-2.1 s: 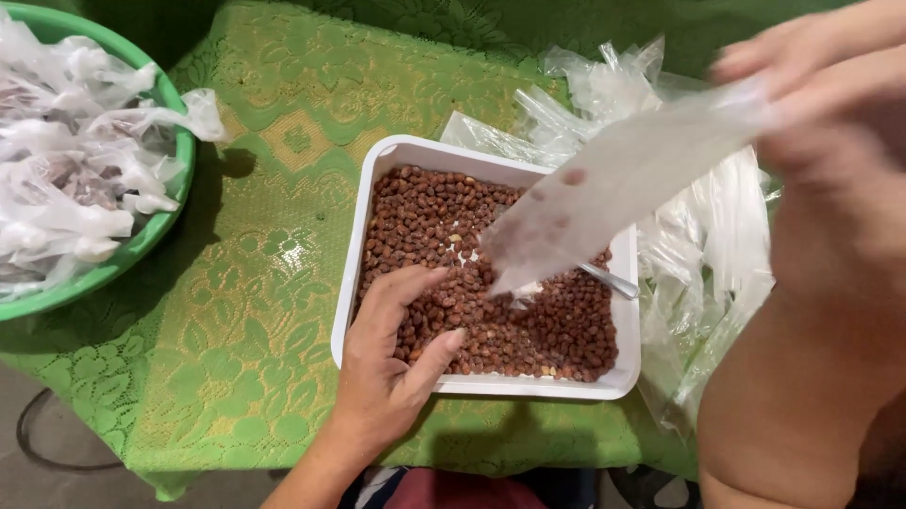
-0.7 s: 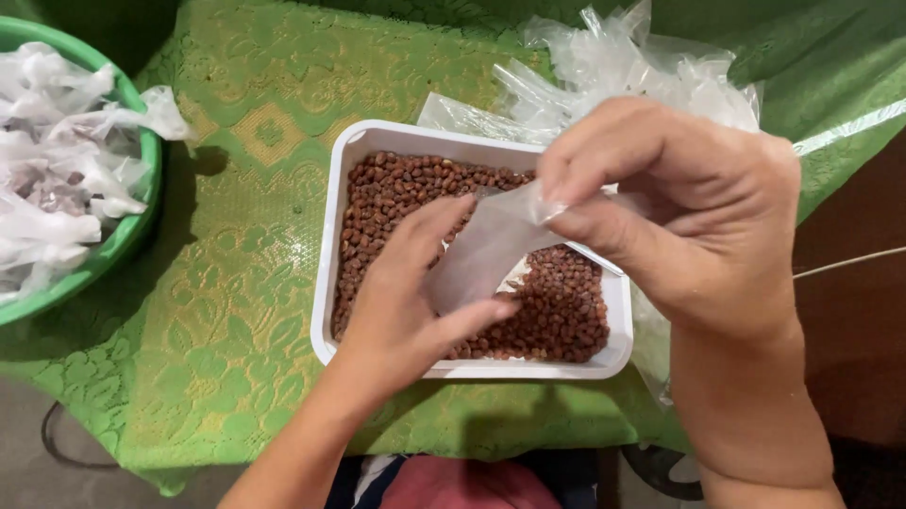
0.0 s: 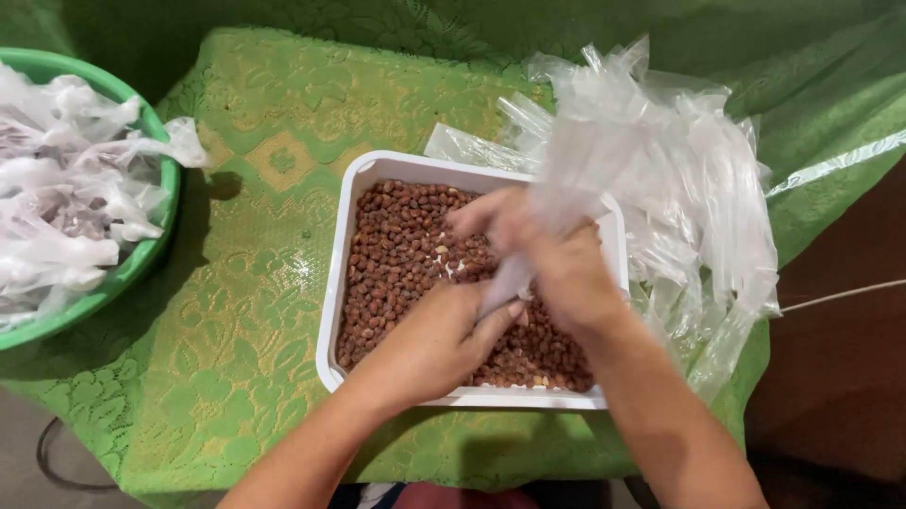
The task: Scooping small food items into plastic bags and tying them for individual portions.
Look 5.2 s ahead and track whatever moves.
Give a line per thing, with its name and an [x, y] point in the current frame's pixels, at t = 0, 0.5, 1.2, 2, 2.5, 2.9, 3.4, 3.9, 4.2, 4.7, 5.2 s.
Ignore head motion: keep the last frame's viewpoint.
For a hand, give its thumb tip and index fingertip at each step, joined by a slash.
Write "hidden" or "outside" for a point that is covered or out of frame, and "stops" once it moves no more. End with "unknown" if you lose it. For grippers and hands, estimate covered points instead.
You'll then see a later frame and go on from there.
clear plastic bag with peanuts: [531, 254] [524, 287] [534, 330] [524, 344] [513, 309] [506, 293] [503, 303] [510, 313] [509, 313] hidden hidden
left hand: [509, 321]/[514, 337] [501, 263]/[498, 254] [535, 352]/[534, 343] [535, 333]/[533, 320] [523, 307]/[513, 284] [504, 296]/[504, 287] [505, 316]/[517, 313] [502, 331]/[496, 301] [489, 318]/[488, 304] unknown
right hand: [510, 209]/[498, 256] [579, 304]/[569, 314] [576, 308]/[576, 307] [606, 282]/[609, 294] [557, 286]/[572, 273] [505, 307]/[507, 299] [516, 319]/[521, 304] [522, 324]/[521, 323] [540, 327]/[537, 331] [577, 332]/[580, 301] [660, 308]/[681, 273]

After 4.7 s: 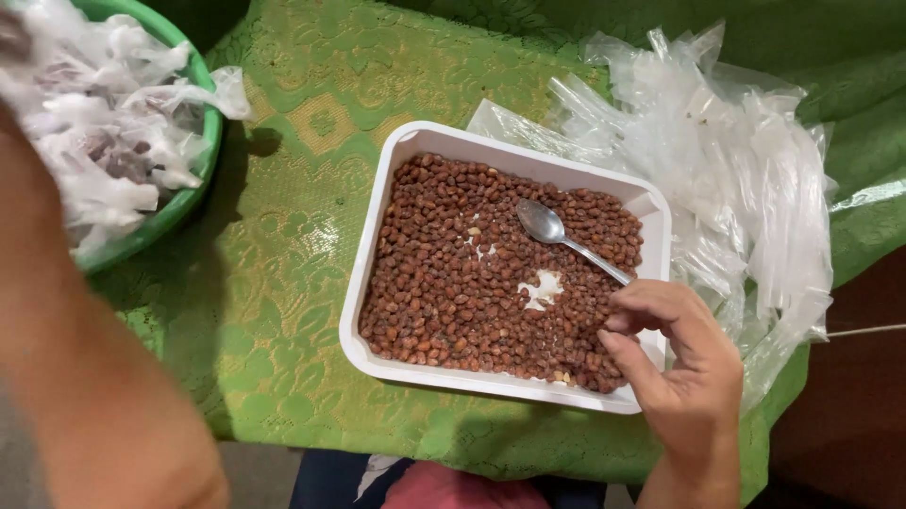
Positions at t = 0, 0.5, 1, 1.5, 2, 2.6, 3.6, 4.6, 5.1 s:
empty clear plastic bag: hidden hidden hidden hidden hidden hidden hidden [721, 157] [855, 445]
right hand: [608, 334]/[615, 303] [698, 319]/[727, 284] [830, 317]/[837, 285] [846, 308]/[874, 289] [883, 221]/[889, 220] [799, 239]/[816, 216] [805, 139]/[802, 133] [706, 141]/[706, 158] outside

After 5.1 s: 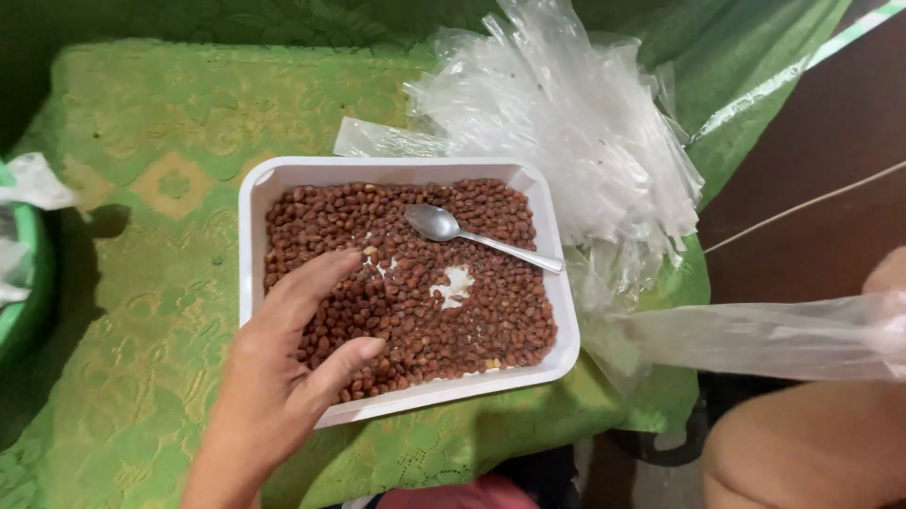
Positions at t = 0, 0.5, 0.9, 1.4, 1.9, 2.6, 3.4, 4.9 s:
empty clear plastic bag: [757, 339] [625, 317] [615, 337] [615, 337] hidden hidden hidden hidden
clear plastic bag with peanuts: hidden hidden hidden [670, 178] [473, 216] [350, 352] [359, 374] [348, 375]
metal spoon: [481, 240] [481, 240] [481, 240] [481, 240] [481, 240] [485, 235] [495, 260] [515, 279]
left hand: [379, 344]/[360, 257] [366, 326]/[350, 264] [364, 324]/[347, 266] [368, 326]/[354, 270] [472, 458]/[394, 288] [348, 317]/[356, 308] [377, 326]/[378, 295] [357, 323]/[381, 298]
right hand: [878, 234]/[845, 244] [630, 305]/[630, 310] [631, 306]/[605, 292] [713, 192]/[742, 166] [482, 328]/[466, 284] [508, 251]/[499, 233] [538, 265]/[515, 259] [560, 281]/[529, 272]

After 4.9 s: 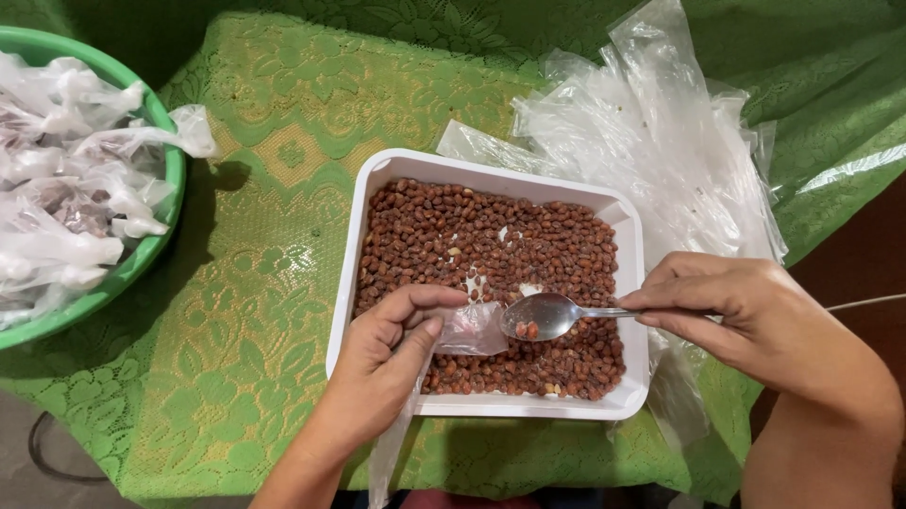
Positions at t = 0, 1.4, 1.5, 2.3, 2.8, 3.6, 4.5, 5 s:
clear plastic bag with peanuts: [418, 370] [439, 392] [440, 387] [451, 360] [463, 369] [488, 359] [481, 338] [409, 348]
metal spoon: [602, 312] [577, 307] [586, 298] [635, 246] [552, 261] [592, 223] [654, 164] [568, 246]
left hand: [435, 321]/[462, 302] [480, 330]/[483, 327] [486, 319]/[484, 323] [492, 281]/[517, 278] [503, 315]/[520, 331] [536, 334]/[535, 318] [541, 341]/[529, 319] [427, 311]/[450, 306]
right hand: [648, 325]/[615, 309] [637, 321]/[617, 299] [651, 306]/[632, 293] [718, 273]/[706, 262] [540, 319]/[529, 308] [562, 295]/[563, 299] [614, 267]/[615, 265] [612, 274]/[585, 248]

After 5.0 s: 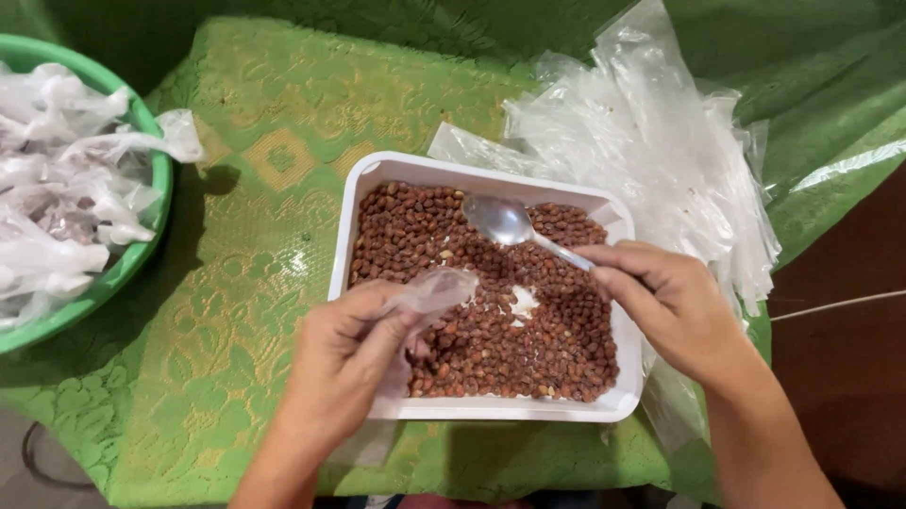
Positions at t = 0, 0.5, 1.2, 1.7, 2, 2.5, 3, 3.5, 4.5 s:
clear plastic bag with peanuts: [396, 353] [422, 350] [437, 349] [436, 347] [428, 350] [462, 328] [470, 313] [508, 340] [488, 321]
metal spoon: [555, 249] [500, 347] [616, 302] [575, 322] [652, 248] [606, 272] [590, 229] [649, 236] [647, 189]
left hand: [414, 316]/[438, 311] [477, 369]/[474, 329] [480, 366]/[487, 340] [482, 361]/[466, 358] [480, 360]/[487, 350] [496, 322]/[507, 306] [509, 321]/[498, 291] [554, 367]/[554, 353] [516, 342]/[516, 312]
right hand: [599, 276]/[573, 251] [530, 347]/[517, 347] [681, 313]/[648, 295] [648, 340]/[624, 312] [711, 286]/[689, 270] [542, 328]/[540, 300] [528, 298]/[529, 282] [611, 337]/[610, 332] [641, 250]/[593, 240]

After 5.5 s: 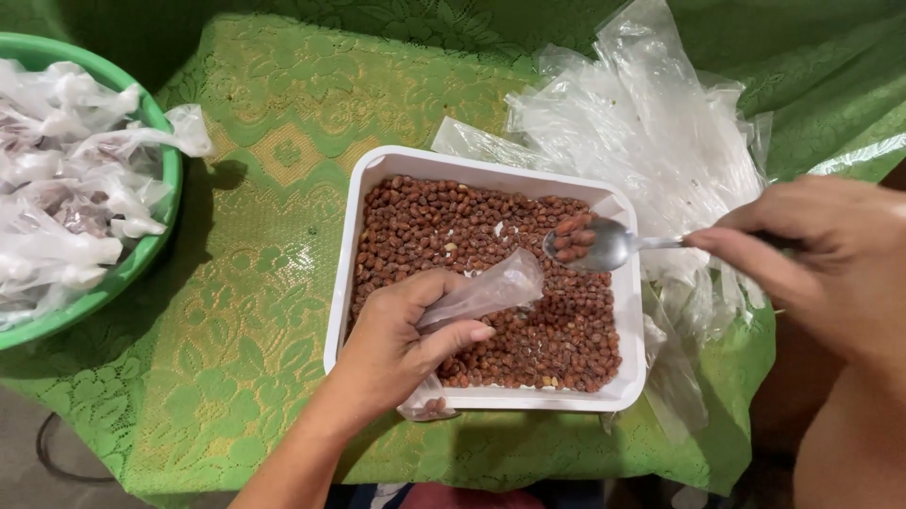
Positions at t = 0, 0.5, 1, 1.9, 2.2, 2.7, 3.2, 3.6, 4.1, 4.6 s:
clear plastic bag with peanuts: [453, 304] [447, 306] [449, 302] [594, 195] [527, 235] [592, 228] [560, 329] [540, 329] [487, 273] [517, 277]
metal spoon: [658, 243] [615, 268] [563, 254] stops
left hand: [489, 331]/[475, 315] [484, 326]/[486, 296] [481, 320]/[477, 301] [409, 301]/[433, 237] [539, 319]/[493, 210] [534, 322]/[521, 313] [576, 296]/[565, 281] [585, 363]/[571, 347] [501, 253]/[501, 251] [509, 295]/[509, 290]
right hand: [699, 237]/[712, 248] [634, 281]/[715, 271] [583, 267]/[598, 215] [648, 146]/[659, 162] [641, 213]/[624, 213] [518, 240]/[495, 278] [603, 368]/[565, 338] [577, 275]/[575, 277] [543, 287]/[563, 266] [527, 283]/[530, 283]

